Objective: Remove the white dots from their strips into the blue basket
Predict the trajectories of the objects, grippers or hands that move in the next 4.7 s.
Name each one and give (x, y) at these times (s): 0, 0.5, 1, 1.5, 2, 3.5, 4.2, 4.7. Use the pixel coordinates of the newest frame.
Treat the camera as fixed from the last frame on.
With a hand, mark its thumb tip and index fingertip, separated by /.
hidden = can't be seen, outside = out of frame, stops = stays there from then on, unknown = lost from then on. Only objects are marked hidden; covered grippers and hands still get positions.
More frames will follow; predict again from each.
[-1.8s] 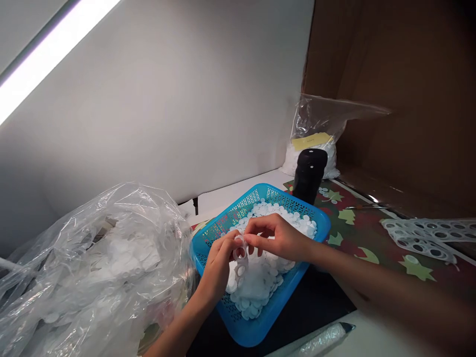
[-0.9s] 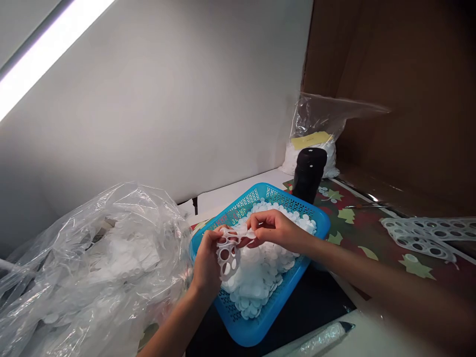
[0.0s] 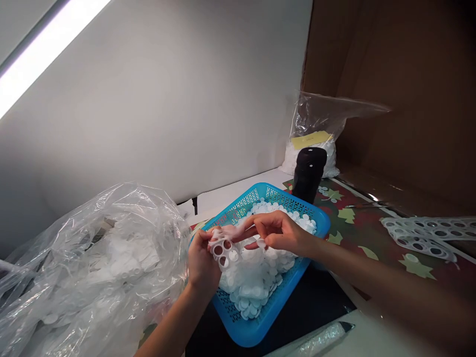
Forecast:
white perforated dot strip: (225, 247) (234, 241) (236, 248) (236, 248) (235, 254) (237, 250) (238, 247) (240, 242)
right hand: (265, 245)/(278, 246) (248, 225)/(260, 230) (245, 229)/(241, 228) (243, 231)/(238, 227) (242, 244)/(242, 238) (241, 240)/(246, 249) (245, 243)/(253, 250) (254, 216)/(262, 227)

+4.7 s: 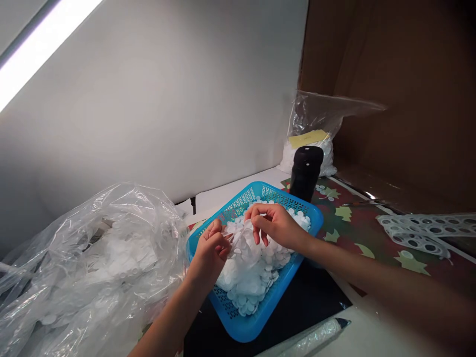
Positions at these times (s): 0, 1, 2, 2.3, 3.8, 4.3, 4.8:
white perforated dot strip: (237, 241) (237, 252) (239, 244) (239, 246) (237, 250) (239, 246) (237, 246)
left hand: (229, 241)/(212, 240) (239, 246)/(226, 242) (242, 236)/(226, 237) (244, 231)/(238, 242) (238, 227)/(238, 241) (237, 228)/(234, 242) (241, 232)/(237, 242)
right hand: (251, 215)/(259, 226) (243, 241)/(244, 244) (245, 230)/(250, 232) (245, 223)/(251, 227) (241, 242)/(245, 250) (244, 231)/(250, 237) (244, 236)/(248, 238)

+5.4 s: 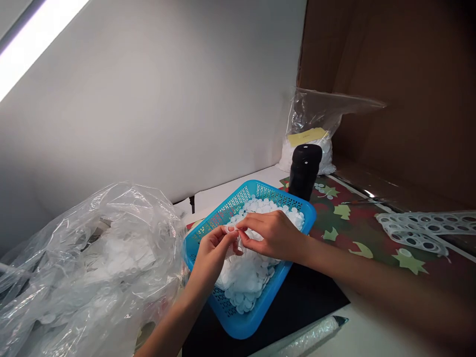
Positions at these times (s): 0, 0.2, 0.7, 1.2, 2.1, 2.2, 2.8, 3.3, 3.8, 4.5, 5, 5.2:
white perforated dot strip: (236, 245) (235, 245) (233, 244) (233, 240) (237, 234) (237, 232) (228, 232) (233, 234) stops
left hand: (240, 231)/(238, 239) (239, 231)/(237, 241) (228, 233)/(226, 241) (231, 227)/(231, 231) (250, 241)/(241, 235) (248, 237)/(238, 231) (241, 230)/(230, 224) (247, 238)/(237, 231) (244, 235)/(236, 233) (244, 231)/(231, 234) (251, 237)/(236, 232) (250, 236)/(235, 231)
right hand: (243, 234)/(239, 234) (243, 230)/(245, 233) (254, 201)/(256, 204) (244, 219)/(245, 211) (245, 213)/(256, 216) (244, 214)/(250, 214) (244, 233)/(237, 236) (247, 240)/(253, 245) (253, 213)/(255, 219) (253, 242)/(254, 238) (249, 229)/(249, 233) (251, 229)/(249, 233)

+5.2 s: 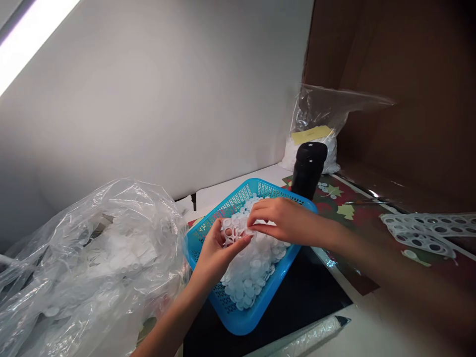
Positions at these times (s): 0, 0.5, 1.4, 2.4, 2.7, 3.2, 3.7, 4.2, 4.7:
white perforated dot strip: (235, 233) (239, 236) (242, 251) (243, 240) (242, 239) (233, 234) (237, 241) stops
left hand: (252, 234)/(237, 229) (254, 241)/(244, 235) (246, 227)/(242, 234) (250, 239)/(244, 229) (245, 239)/(238, 230) (241, 234)/(235, 222) (249, 233)/(231, 207) (248, 242)/(241, 212) (244, 239)/(237, 221)
right hand: (253, 228)/(251, 231) (257, 240)/(260, 246) (257, 228)/(260, 231) (260, 242)/(269, 253) (261, 228)/(266, 235) (262, 217)/(275, 222) (256, 237)/(258, 248) (263, 233)/(270, 240) (261, 219)/(264, 221)

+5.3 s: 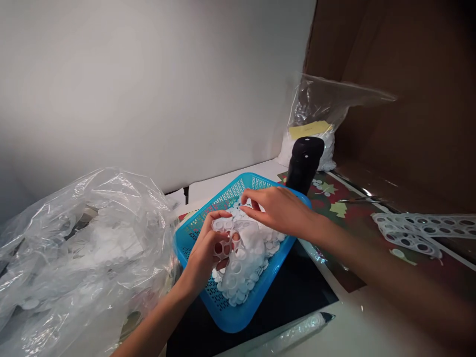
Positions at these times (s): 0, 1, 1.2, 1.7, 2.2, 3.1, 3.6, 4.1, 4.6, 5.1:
left hand: (230, 235)/(231, 218) (233, 237)/(235, 222) (237, 235)/(238, 228) (238, 229)/(235, 241) (239, 232)/(240, 237) (236, 231)/(238, 234) (237, 229)/(235, 229) (238, 229)/(238, 234) (235, 228)/(235, 236) (236, 226)/(242, 230)
right hand: (246, 209)/(246, 209) (261, 193)/(264, 199) (256, 210)/(260, 213) (244, 218)/(246, 222) (245, 225)/(248, 232) (254, 200)/(258, 207) (250, 218)/(250, 223) (245, 223)/(244, 223) (251, 225)/(247, 223) (246, 225)/(241, 222)

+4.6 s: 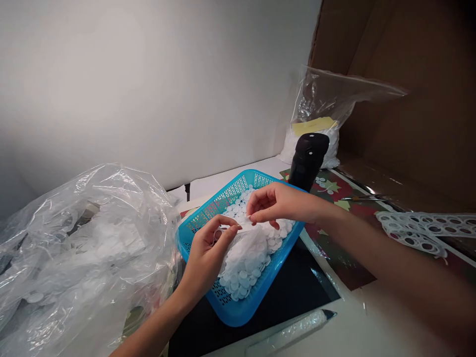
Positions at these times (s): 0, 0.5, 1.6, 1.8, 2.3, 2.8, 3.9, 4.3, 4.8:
white perforated dot strip: (226, 239) (233, 239) (232, 240) (231, 241) (226, 246) (221, 248) (232, 236) (227, 237) (231, 247)
left hand: (237, 225)/(237, 233) (238, 223)/(244, 227) (250, 233)/(247, 237) (245, 229)/(243, 237) (227, 217)/(226, 230) (224, 218)/(216, 227) (247, 229)/(243, 241) (243, 226)/(235, 242) (239, 223)/(241, 238)
right hand: (253, 223)/(250, 220) (248, 222)/(244, 219) (256, 231)/(253, 228) (256, 237)/(256, 230) (258, 241)/(259, 229) (246, 245)/(235, 235) (248, 226)/(249, 232) (260, 192)/(265, 197) (254, 221)/(265, 229)

